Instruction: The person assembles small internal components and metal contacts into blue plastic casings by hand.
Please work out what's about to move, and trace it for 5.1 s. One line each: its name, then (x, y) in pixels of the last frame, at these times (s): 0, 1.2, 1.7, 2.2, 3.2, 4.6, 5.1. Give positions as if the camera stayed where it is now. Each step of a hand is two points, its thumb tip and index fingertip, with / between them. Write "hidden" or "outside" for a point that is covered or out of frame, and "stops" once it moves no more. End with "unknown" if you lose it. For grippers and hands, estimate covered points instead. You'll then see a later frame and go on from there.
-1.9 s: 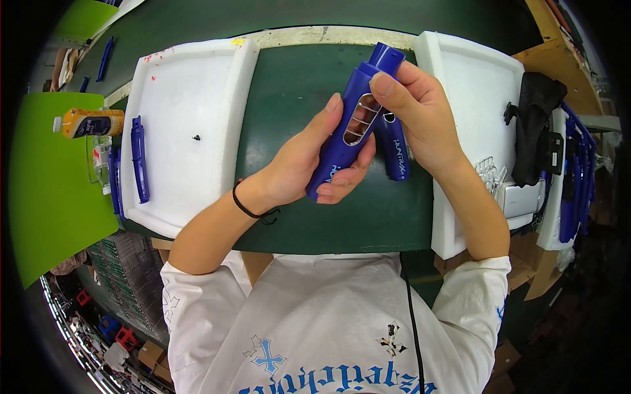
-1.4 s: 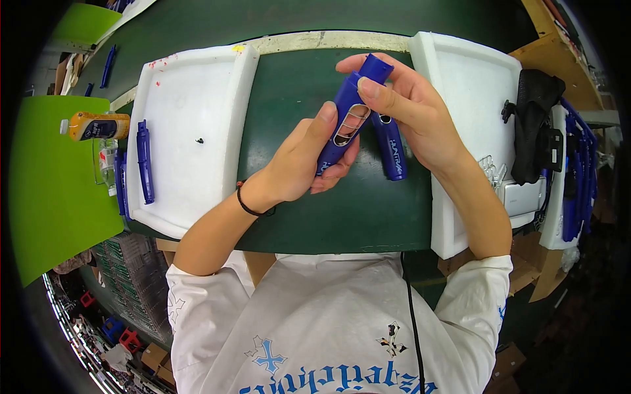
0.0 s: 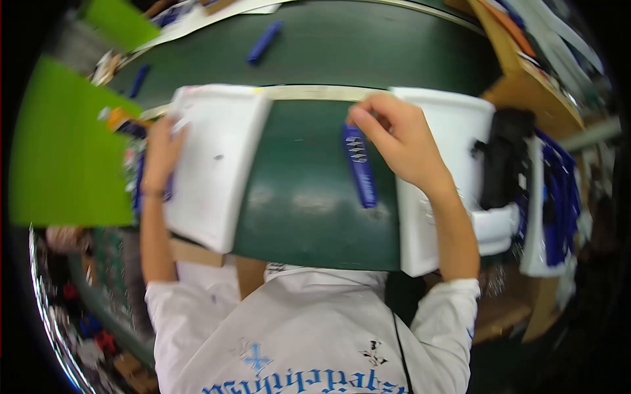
blue plastic casing: (168, 177) (314, 146) (310, 165) (320, 160) (333, 149) (347, 137) (338, 145)
silver ladder-shaped insert: hidden (340, 108) (335, 128) (337, 130) (330, 142) hidden (328, 129)
left hand: (182, 129)/(176, 119) (322, 122)/(324, 107) (322, 137)/(327, 135) (321, 149)/(332, 130) (329, 166)/(344, 145) (331, 138)/(342, 136) (327, 130)/(333, 156)
right hand: (359, 115)/(361, 122) (333, 119)/(334, 111) (339, 127)/(326, 119) (345, 125)/(349, 115) (346, 138)/(341, 133) (340, 113)/(315, 114) (350, 124)/(306, 126)

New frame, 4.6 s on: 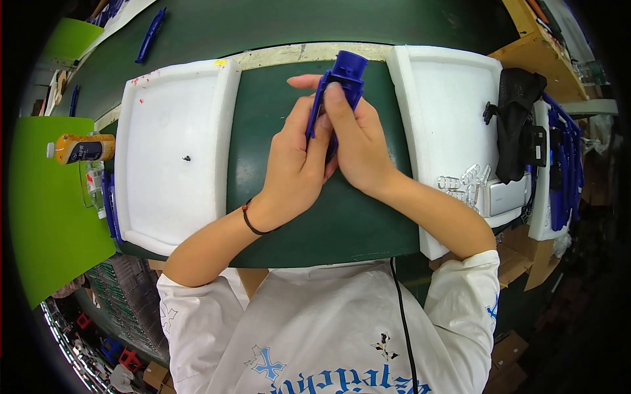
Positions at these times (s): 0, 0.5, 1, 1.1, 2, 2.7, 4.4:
blue plastic casing: (335, 103) (317, 116) (313, 99) (321, 102) (309, 93) (166, 42) (166, 42)
silver ladder-shaped insert: hidden (322, 105) (308, 98) (322, 97) (311, 78) hidden hidden
left hand: (327, 117)/(339, 110) (322, 109)/(332, 140) (329, 131)/(311, 87) (338, 141)/(323, 98) (326, 135)/(305, 91) (167, 120)/(141, 94) (208, 320)/(190, 319)
right hand: (340, 84)/(297, 85) (375, 110)/(288, 104) (322, 88)/(323, 79) (335, 78)/(319, 86) (354, 59)/(333, 56) (329, 83)/(322, 78) (345, 80)/(339, 73)

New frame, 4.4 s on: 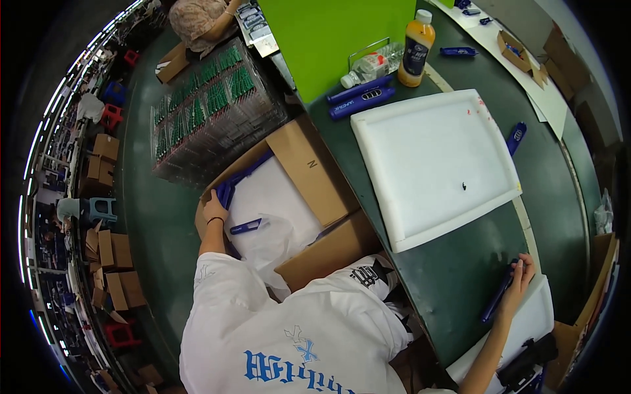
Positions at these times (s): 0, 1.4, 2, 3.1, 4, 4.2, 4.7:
bunch of blue plastic casings: (227, 189) (462, 142) stops
blue plastic casing: hidden (464, 125) (503, 191) (536, 264) (518, 279) (516, 281) (512, 274)
silver ladder-shaped insert: hidden hidden hidden hidden (530, 281) (525, 282) (522, 271)
left hand: (222, 212)/(213, 190) (449, 166)/(463, 132) (482, 216)/(501, 176) (527, 264)/(533, 253) (511, 288)/(515, 282) (509, 287)/(514, 282) (515, 277)/(509, 280)
right hand: (522, 263)/(521, 255) (497, 264)/(502, 257) (506, 359)/(510, 355) (512, 346)/(518, 342) (536, 286)/(540, 283) (532, 286)/(536, 283) (524, 281)/(534, 272)

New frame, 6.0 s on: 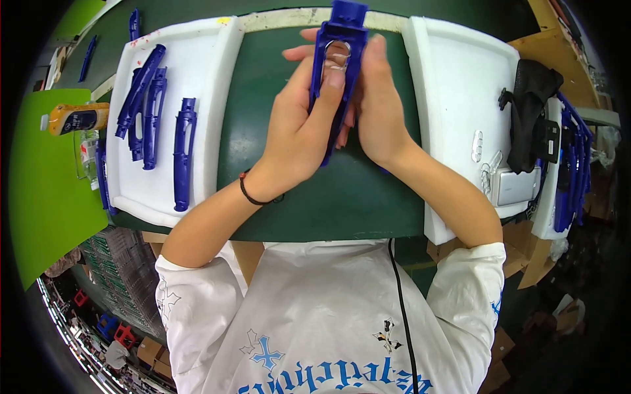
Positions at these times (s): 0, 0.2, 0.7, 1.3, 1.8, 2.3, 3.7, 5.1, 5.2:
blue plastic casing: (334, 79) (330, 85) (329, 65) (346, 84) (345, 82) (348, 83) outside stops
silver ladder-shaped insert: (336, 59) (332, 69) (324, 59) (354, 60) (351, 76) (354, 84) outside stops
blue plastic casing: (184, 154) (184, 154) (184, 154) (184, 154) (184, 154) (184, 154) (184, 154) (347, 75) (349, 69)
left hand: (338, 73)/(350, 76) (333, 84)/(350, 77) (338, 126)/(316, 50) (341, 121)/(333, 56) (342, 123)/(329, 59) (347, 138)/(333, 66) (191, 164)/(170, 138) (356, 118)/(360, 82) (355, 106)/(360, 80)
right hand: (384, 37)/(314, 49) (416, 30)/(329, 34) (351, 46)/(331, 58) (366, 31)/(351, 54) (368, 40)/(344, 65) (392, 33)/(342, 62) (450, 74)/(443, 75) (364, 62)/(365, 50) (367, 61)/(367, 48)

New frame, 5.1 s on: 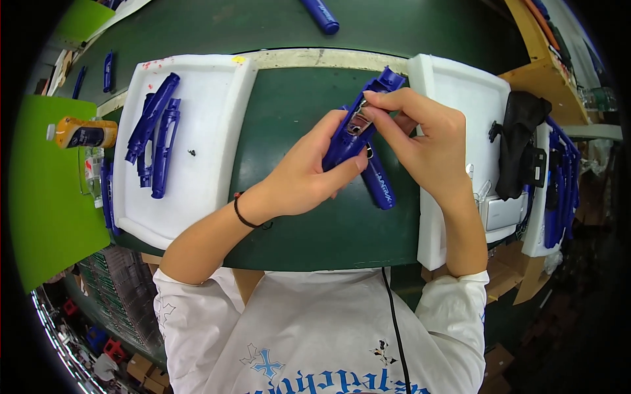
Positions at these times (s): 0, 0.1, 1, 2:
silver ladder-shaped insert: (359, 119) (359, 116) hidden (355, 106)
left hand: (363, 162)/(366, 128) (363, 151)/(367, 126) (351, 129)/(358, 125) (351, 118)/(363, 116)
right hand: (372, 111)/(374, 101) (375, 110)/(376, 99) (363, 98)/(320, 105) (394, 93)/(318, 94)

